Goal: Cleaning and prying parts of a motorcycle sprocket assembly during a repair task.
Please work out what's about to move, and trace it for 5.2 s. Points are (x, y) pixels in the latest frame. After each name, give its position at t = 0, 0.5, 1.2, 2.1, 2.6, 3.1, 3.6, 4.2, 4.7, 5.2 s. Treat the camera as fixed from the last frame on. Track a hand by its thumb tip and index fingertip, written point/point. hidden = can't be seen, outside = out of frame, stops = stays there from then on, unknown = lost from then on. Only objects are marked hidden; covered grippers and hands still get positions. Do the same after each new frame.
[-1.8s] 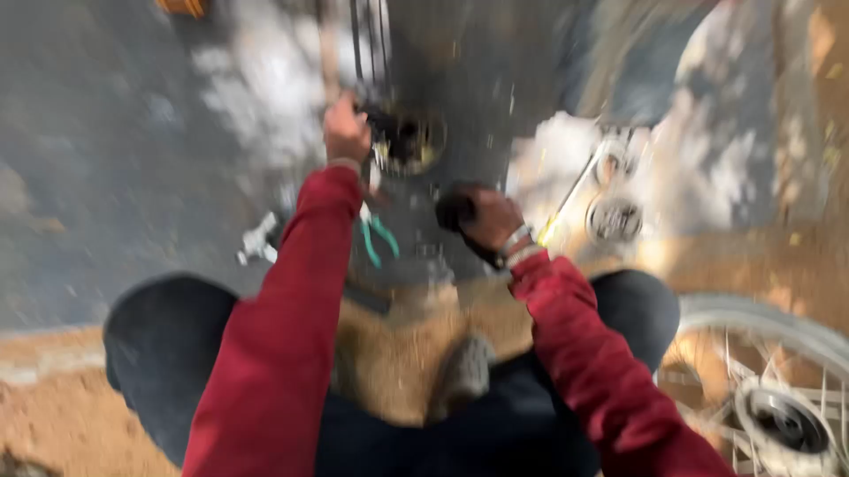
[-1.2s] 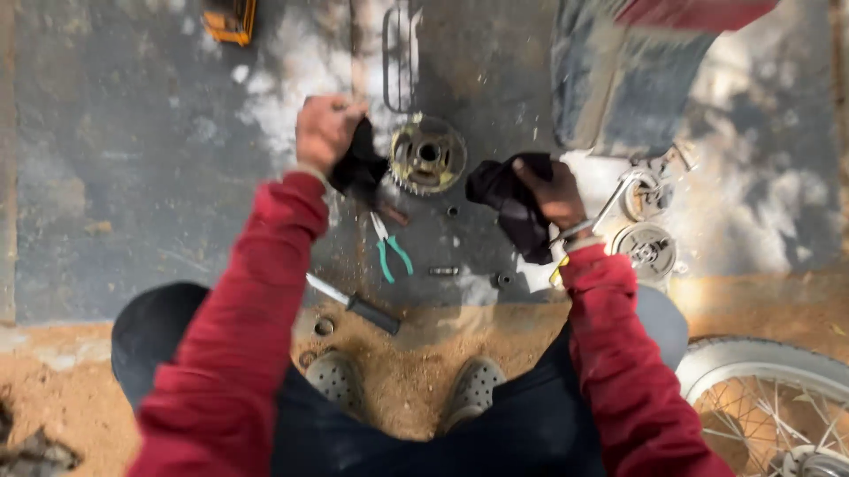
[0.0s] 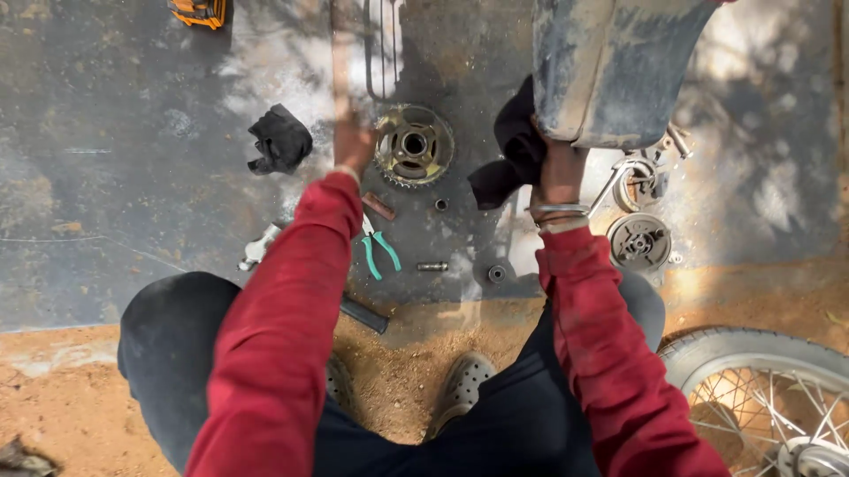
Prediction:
toothed sprocket with metal hub: (413, 146) (423, 133) (320, 226) (285, 276) hidden hidden (184, 292) (224, 324) (241, 193) (287, 299)
large dark purple-black cloth: (511, 148) (502, 178) (414, 221) (434, 212) (469, 275) (427, 226) (499, 240) (424, 299) (461, 249) (424, 271)
left hand: (377, 125)/(369, 110) (413, 139)/(400, 127) (252, 166)/(286, 165) (334, 190)/(355, 149) (345, 205)/(355, 128) (329, 196)/(356, 128) (270, 197)/(317, 119) (353, 207)/(364, 141) (227, 151)/(314, 111) (337, 188)/(369, 129)
right hand: (544, 123)/(554, 107) (530, 165)/(526, 143) (412, 194)/(410, 201) (422, 229)/(413, 199) (450, 234)/(437, 214) (400, 240)/(398, 220) (474, 224)/(465, 222) (397, 300)/(404, 260) (463, 252)/(437, 224) (413, 263)/(411, 216)

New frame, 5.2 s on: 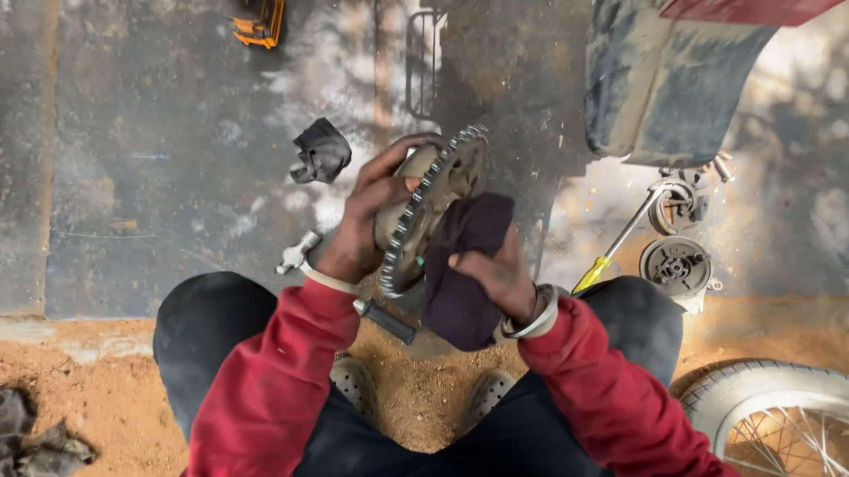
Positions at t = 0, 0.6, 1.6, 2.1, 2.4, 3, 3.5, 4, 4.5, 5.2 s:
toothed sprocket with metal hub: (430, 209) (398, 172) (397, 180) (403, 185) (375, 169) (379, 173) (386, 179) (376, 168) (365, 169) (415, 191)
large dark purple-black cloth: (466, 268) (535, 224) (475, 230) (483, 266) (477, 209) (459, 239) (438, 312) (437, 308) (477, 202) (454, 196)
left hand: (400, 181)/(429, 132) (360, 165)/(403, 124) (342, 141)/(384, 134) (393, 174)/(392, 119) (313, 150)/(356, 100) (320, 143)/(354, 102) (352, 152)/(377, 105) (340, 152)/(358, 108) (298, 150)/(323, 149) (401, 171)/(411, 130)
right hand: (457, 258)/(458, 214) (531, 195)/(528, 164) (472, 214)/(466, 185) (439, 225)/(424, 200) (492, 175)/(494, 169) (491, 198)/(490, 170) (463, 210)/(466, 209) (433, 290)/(443, 282) (507, 209)/(494, 192) (450, 227)/(440, 210)

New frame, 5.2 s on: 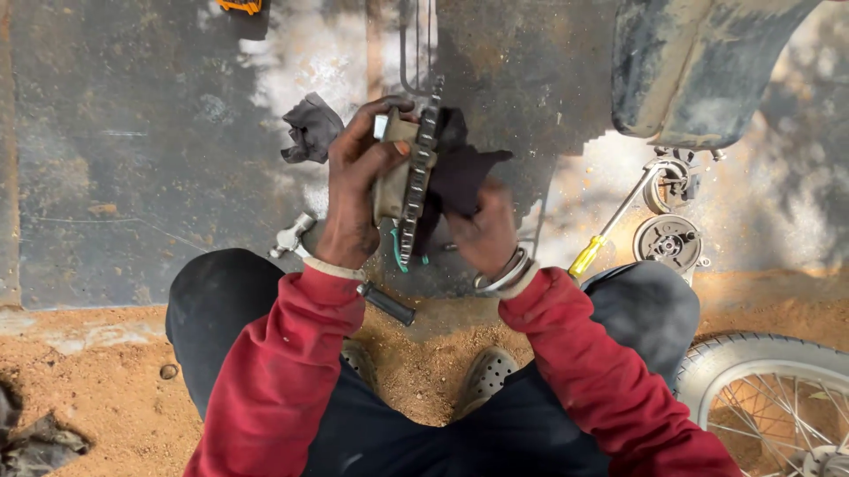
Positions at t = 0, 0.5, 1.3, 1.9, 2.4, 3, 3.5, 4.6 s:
toothed sprocket with metal hub: (413, 170) (381, 143) (388, 167) (408, 152) (456, 159) (459, 187) (471, 182) (262, 208)
large dark purple-black cloth: (455, 175) (467, 256) (453, 170) (458, 261) (486, 247) (514, 243) (577, 170) (466, 140)
left hand: (398, 149)/(406, 103) (306, 103)/(362, 77) (345, 139)/(383, 96) (400, 131)/(401, 84) (326, 115)/(334, 97) (374, 145)/(421, 136) (395, 211)/(426, 214) (278, 285)/(317, 277)
right hand: (447, 206)/(436, 189) (496, 177)/(453, 168) (474, 214)/(450, 186) (490, 166)/(459, 156) (529, 165)/(489, 149) (556, 133)/(529, 150) (630, 134)/(615, 142) (497, 177)/(493, 148)

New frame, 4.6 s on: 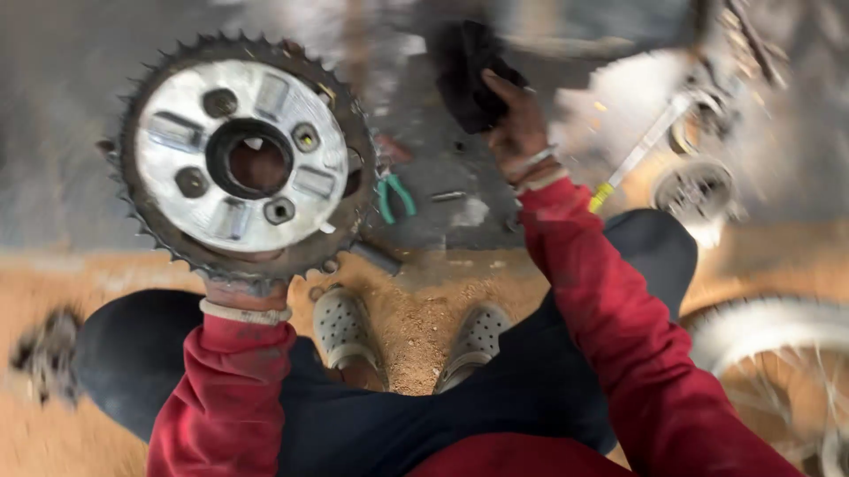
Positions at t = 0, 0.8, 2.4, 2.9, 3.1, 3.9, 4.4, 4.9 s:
toothed sprocket with metal hub: (244, 159) outside outside outside outside outside stops
large dark purple-black cloth: (470, 73) (428, 118) stops
left hand: (263, 239)/(304, 231) (116, 362)/(158, 309) (0, 321)/outside (8, 340)/outside outside outside outside outside
right hand: (494, 117)/(486, 81) (227, 229)/(211, 248) (232, 267)/(242, 281) (216, 275)/(235, 290) (180, 260)/(205, 269) (221, 229)/(234, 221) (23, 289)/outside outside

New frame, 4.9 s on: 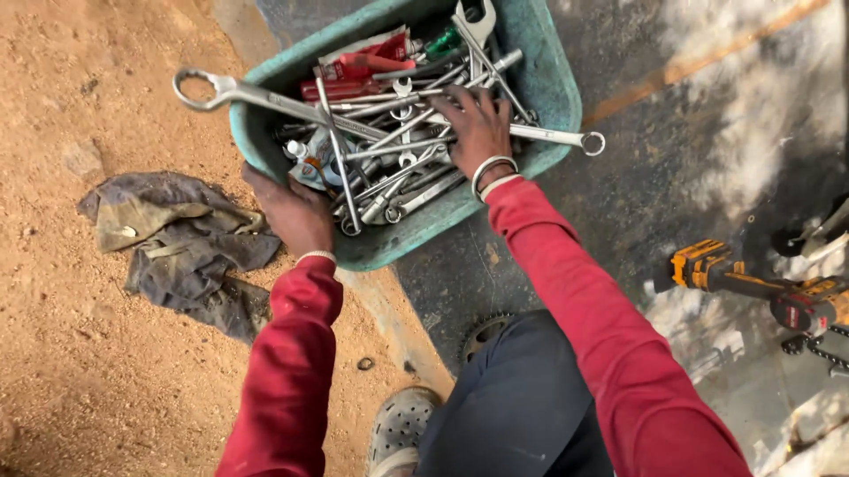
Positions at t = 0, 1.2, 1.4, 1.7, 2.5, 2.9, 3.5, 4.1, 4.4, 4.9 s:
toothed sprocket with metal hub: (486, 334) (486, 334) (486, 334) (486, 334) (486, 334) (606, 384) outside (558, 420) (559, 419) (573, 417)
teal plastic tub of tools: (405, 126) (383, 115) (385, 124) (434, 152) (420, 235) stops
green-handled screwdriver: hidden hidden hidden (668, 137) (694, 421) (585, 312) (628, 385) (616, 422) (633, 472) outside
left hand: (291, 181)/(247, 164) (284, 183)/(237, 168) (286, 181)/(240, 164) (303, 184)/(258, 170) (492, 299)/(461, 270) (529, 301)/(498, 282) (546, 339)/(562, 336) (464, 375)/(494, 341) (484, 406)/(531, 353) (524, 436)/(521, 360)
right hand: (455, 149)/(432, 104) (421, 61)/(424, 53) (487, 15)/(490, 10) (646, 136)/(617, 124) (667, 424)/(661, 408) (569, 311)/(568, 303) (618, 373)/(600, 352) (637, 427)/(603, 389) outside/(636, 449) outside/(626, 459)

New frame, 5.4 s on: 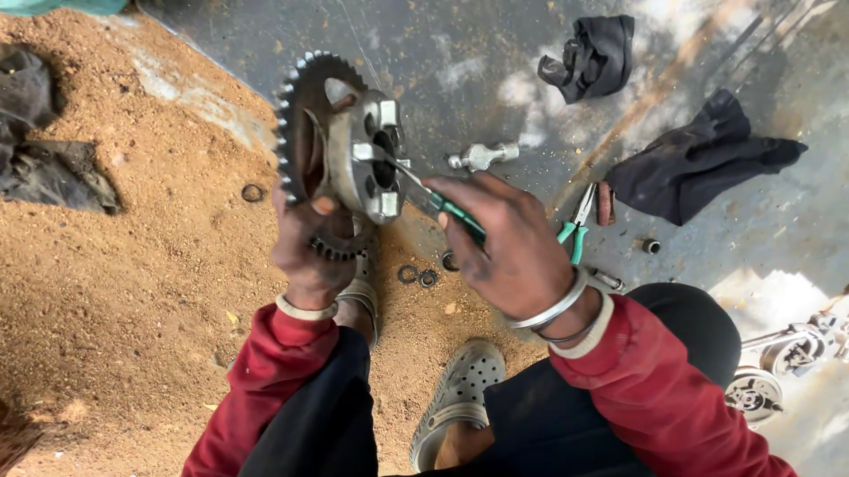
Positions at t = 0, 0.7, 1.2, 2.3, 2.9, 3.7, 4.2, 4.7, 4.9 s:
toothed sprocket with metal hub: (341, 156) (347, 151) (351, 164) (348, 155) (363, 154) (348, 146) (351, 143) (333, 141) (346, 147)
green-handled screwdriver: (435, 200) (429, 188) (509, 184) (492, 147) (521, 137) (521, 188) (483, 180) (472, 198) (463, 205)
left hand: (331, 211)/(326, 181) (259, 162)/(300, 155) (264, 180)/(318, 130) (289, 200)/(338, 105) (297, 209)/(341, 111) (251, 184)/(279, 143) (238, 162)/(309, 115) (231, 157)/(316, 97) (240, 156)/(315, 108)
right hand: (448, 221)/(428, 180) (463, 200)/(426, 189) (524, 193)/(536, 168) (497, 136)/(536, 94) (514, 122)/(591, 84) (537, 166)/(591, 166) (486, 172)/(547, 171) (473, 198)/(528, 196) (454, 213)/(516, 206)

